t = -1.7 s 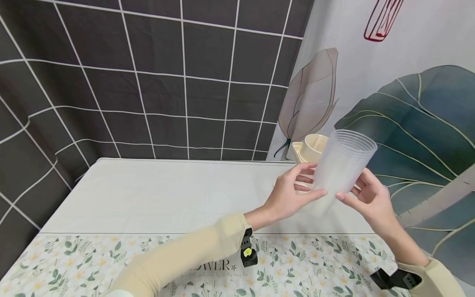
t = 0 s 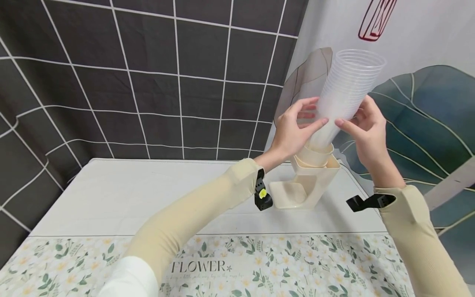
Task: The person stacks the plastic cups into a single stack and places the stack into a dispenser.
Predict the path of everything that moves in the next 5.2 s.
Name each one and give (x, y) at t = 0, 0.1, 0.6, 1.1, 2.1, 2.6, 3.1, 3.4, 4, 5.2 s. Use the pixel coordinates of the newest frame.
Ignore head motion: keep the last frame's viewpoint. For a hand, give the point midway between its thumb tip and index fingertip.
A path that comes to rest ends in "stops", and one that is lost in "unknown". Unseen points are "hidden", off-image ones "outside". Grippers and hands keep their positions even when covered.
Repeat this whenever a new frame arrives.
stack of clear plastic cups: (342, 98) (341, 100) (333, 109) (330, 120) (327, 125) (324, 132) (323, 133) (323, 133) (323, 134) (328, 134)
left hand: (327, 108) (326, 109) (319, 119) (312, 129) (310, 132) (308, 137) (309, 140) (309, 141) (308, 143) (352, 124)
right hand: (348, 105) (347, 105) (339, 115) (332, 123) (330, 128) (328, 137) (327, 139) (327, 139) (327, 140) (335, 144)

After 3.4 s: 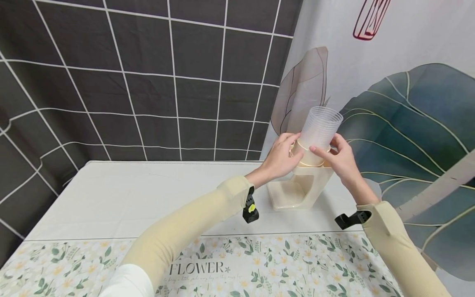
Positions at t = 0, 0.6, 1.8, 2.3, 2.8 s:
left hand: (305, 141) (304, 143) (348, 123) (349, 128) unknown

